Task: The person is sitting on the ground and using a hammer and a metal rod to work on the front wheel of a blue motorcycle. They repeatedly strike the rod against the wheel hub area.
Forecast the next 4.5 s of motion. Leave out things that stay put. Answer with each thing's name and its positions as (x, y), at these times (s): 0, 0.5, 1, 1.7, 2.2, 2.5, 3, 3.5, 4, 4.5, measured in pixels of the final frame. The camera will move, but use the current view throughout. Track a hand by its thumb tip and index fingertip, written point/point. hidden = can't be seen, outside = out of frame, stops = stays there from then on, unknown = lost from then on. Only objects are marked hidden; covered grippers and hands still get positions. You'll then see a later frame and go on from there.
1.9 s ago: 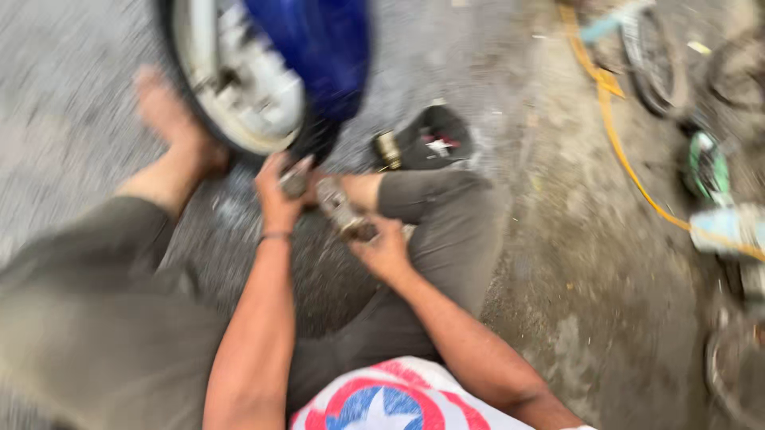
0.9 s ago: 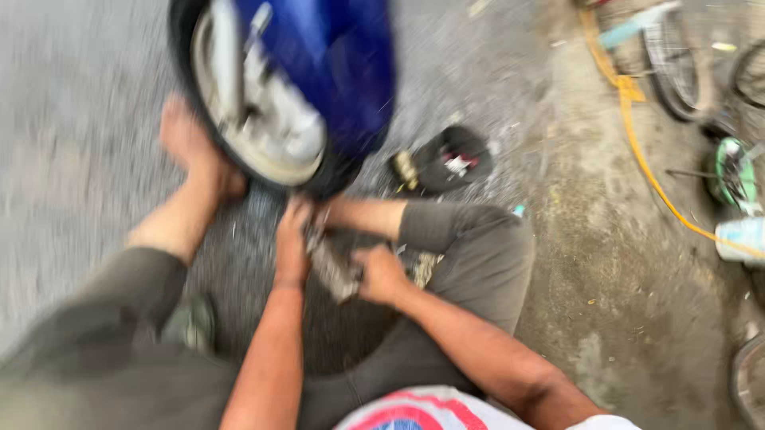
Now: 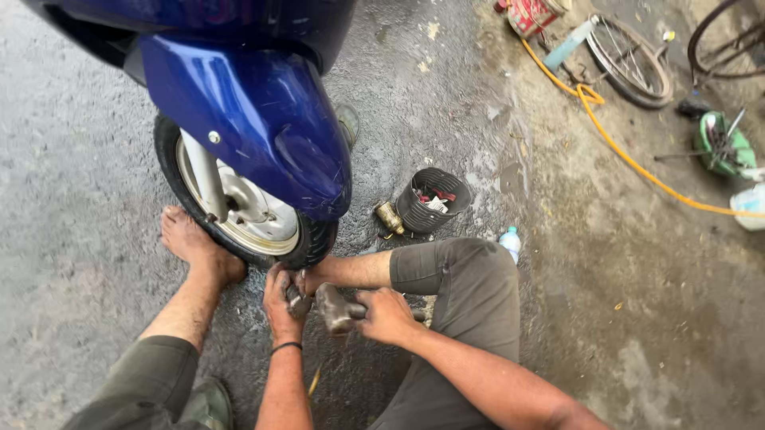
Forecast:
short metal sledge hammer: (339, 309) (381, 284) (392, 275) (277, 348) (290, 341) outside (401, 287) (397, 395) (400, 385) (435, 365)
ribbed steel rod: (294, 295) (204, 261) (251, 276) (256, 276) (254, 281) (256, 273) (308, 288) (334, 281) (333, 280) (299, 244)
left hand: (302, 272)/(293, 267) (195, 243)/(220, 249) (253, 256)/(273, 250) (267, 248)/(276, 244) (268, 251)/(277, 247) (268, 247)/(276, 245) (330, 281)/(314, 270) (341, 262)/(333, 258) (342, 263)/(334, 258) (321, 225)/(312, 234)
right hand: (355, 321)/(358, 307) (365, 306)/(374, 302) (374, 299)/(383, 288) (298, 362)/(301, 346) (307, 350)/(305, 324) outside/(266, 420) (387, 320)/(392, 305) (364, 362)/(383, 359) (366, 352)/(374, 340) (386, 316)/(396, 307)

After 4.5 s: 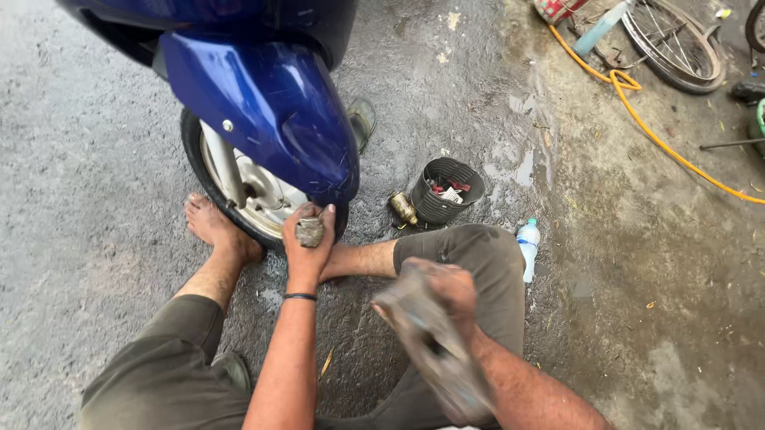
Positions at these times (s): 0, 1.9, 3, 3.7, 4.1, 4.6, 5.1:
short metal sledge hammer: (433, 344) (483, 306) (372, 280) (365, 296) (381, 224) hidden hidden
ribbed steel rod: (311, 227) (352, 241) (340, 257) (334, 271) (322, 278) (319, 279) (321, 272)
motorcycle front wheel: (257, 191) (257, 191) (257, 191) (257, 191) (257, 191) (263, 202) (269, 204)
left hand: (332, 209)/(323, 218) (353, 235)/(338, 227) (336, 252)/(335, 243) (335, 268)/(333, 259) (333, 269)/(325, 266) (335, 271)/(326, 266) (335, 252)/(325, 252)
right hand: (387, 295)/(397, 287) (416, 284)/(411, 257) (372, 298)/(384, 287) (369, 317)/(374, 307) (365, 235)/(369, 237) (323, 239)/(331, 212) (345, 233)/(351, 222)

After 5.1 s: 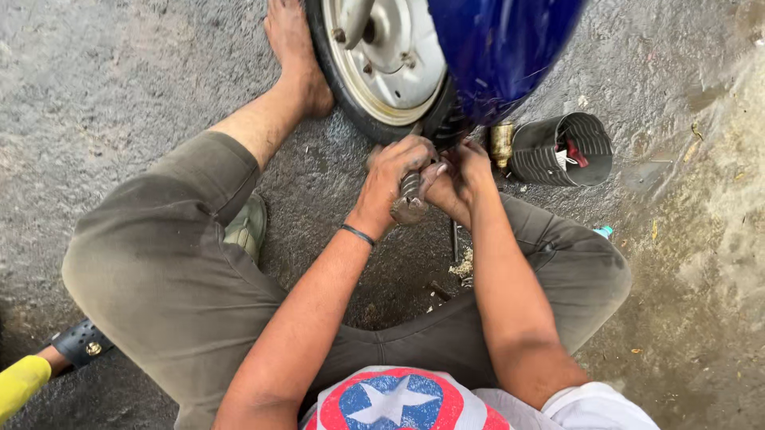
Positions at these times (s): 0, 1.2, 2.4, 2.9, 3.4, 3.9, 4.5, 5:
short metal sledge hammer: hidden (559, 322) (427, 245) (437, 396) (413, 242) (415, 236) (447, 157) (441, 168)
ribbed steel rod: (411, 185) (430, 175) (410, 174) (409, 179) (401, 174) (391, 180) (370, 166) (408, 160)
motorcycle front wheel: (388, 60) (387, 65) (387, 65) (387, 65) (387, 65) (387, 65) (387, 65) (419, 130)
left hand: (439, 172)/(428, 165) (440, 165)/(433, 160) (418, 165)/(422, 158) (407, 164)/(419, 156) (400, 166)/(409, 156) (389, 161)/(401, 151) (392, 165)/(380, 156) (416, 175)/(408, 179)
right hand: (439, 138)/(449, 128) (471, 300)/(478, 294) (428, 244)/(435, 232) (418, 280)/(430, 276) (429, 267)/(435, 263) (415, 255)/(422, 246) (418, 165)/(463, 131) (476, 125)/(493, 109)

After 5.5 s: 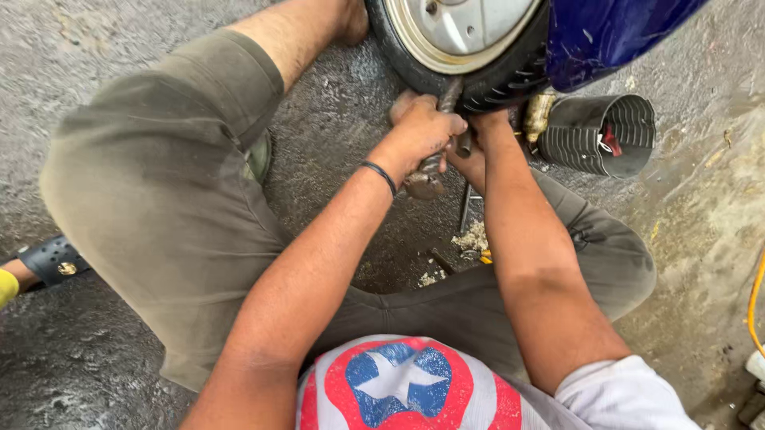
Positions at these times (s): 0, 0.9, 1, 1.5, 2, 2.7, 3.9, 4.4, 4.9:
short metal sledge hammer: (464, 141) (465, 239) (499, 262) (512, 381) (446, 219) (442, 253) (443, 215) hidden hidden
ribbed steel rod: (438, 137) (443, 131) (446, 138) (444, 132) (434, 133) (429, 135) (414, 124) (403, 126) (432, 146)
motorcycle front wheel: (460, 36) (460, 36) (460, 36) (460, 36) (460, 36) (460, 36) (460, 36) (460, 36) outside
left hand: (462, 122)/(451, 121) (463, 112)/(460, 117) (463, 114)/(459, 119) (463, 108)/(459, 116) (450, 112)/(446, 116) (445, 117)/(442, 120) (432, 111)/(430, 108) (415, 74)/(413, 77) (453, 91)/(448, 98)
right hand: (481, 46)/(459, 53) (450, 234)/(458, 240) (462, 242)/(472, 240) (466, 259)/(468, 261) (448, 233)/(460, 229) (449, 258)/(458, 255) (456, 220)/(466, 211) (461, 119)/(517, 92) (487, 93)/(531, 68)

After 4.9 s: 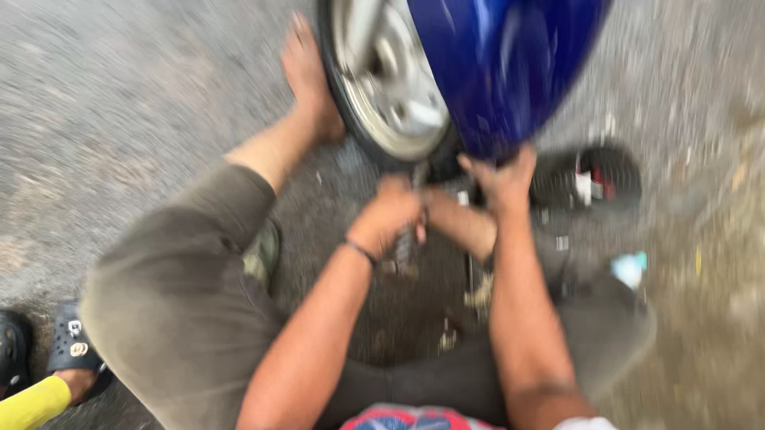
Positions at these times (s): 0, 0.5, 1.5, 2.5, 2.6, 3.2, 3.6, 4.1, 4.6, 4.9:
short metal sledge hammer: hidden hidden (480, 344) (457, 283) (460, 291) (469, 335) (494, 261) (568, 317) (583, 322) (586, 331)
ribbed steel rod: (410, 221) (410, 227) (450, 207) (443, 204) (444, 200) (423, 210) (399, 206) (424, 211) (438, 202) (443, 200)
motorcycle front wheel: (392, 84) (404, 115) stops
left hand: (418, 172)/(418, 177) (433, 205)/(427, 206) (458, 172)/(455, 179) (451, 168)/(447, 174) (451, 163)/(447, 171) (436, 180)/(434, 186) (418, 220)/(414, 201) (443, 227)/(434, 219) (460, 211)/(446, 203) (463, 205)/(452, 199)
right hand: (457, 165)/(493, 137) (468, 159)/(459, 161) (439, 337)/(448, 325) (434, 296)/(448, 293) (445, 305)/(460, 298) (440, 295)/(450, 298) (464, 282)/(492, 259) (535, 303)/(546, 311) (547, 306)/(557, 321) (540, 317)/(551, 331)

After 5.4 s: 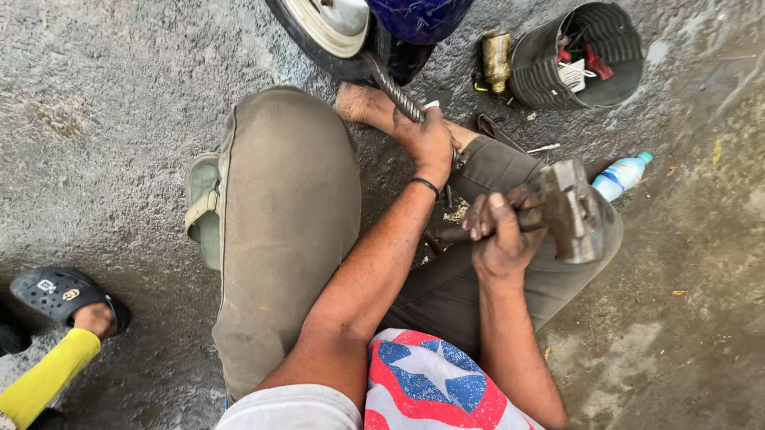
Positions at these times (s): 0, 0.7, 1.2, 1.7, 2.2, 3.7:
short metal sledge hammer: (552, 215) (480, 82) stops
ribbed steel rod: (409, 107) (398, 119) (410, 120) (412, 113) (404, 118) (411, 119)
flat metal tire lever: hidden hidden hidden (365, 138) (494, 186) (351, 76)
left hand: (433, 102)/(421, 101) (422, 115)/(415, 116) (432, 128)/(429, 129) (438, 115)/(432, 122) (432, 114)/(424, 116) (433, 107)/(427, 111)
right hand: (497, 196)/(508, 206) (445, 125)/(448, 127) (360, 119)/(377, 123) (341, 148)/(359, 140) (487, 226)/(486, 196) (302, 63)/(309, 68)

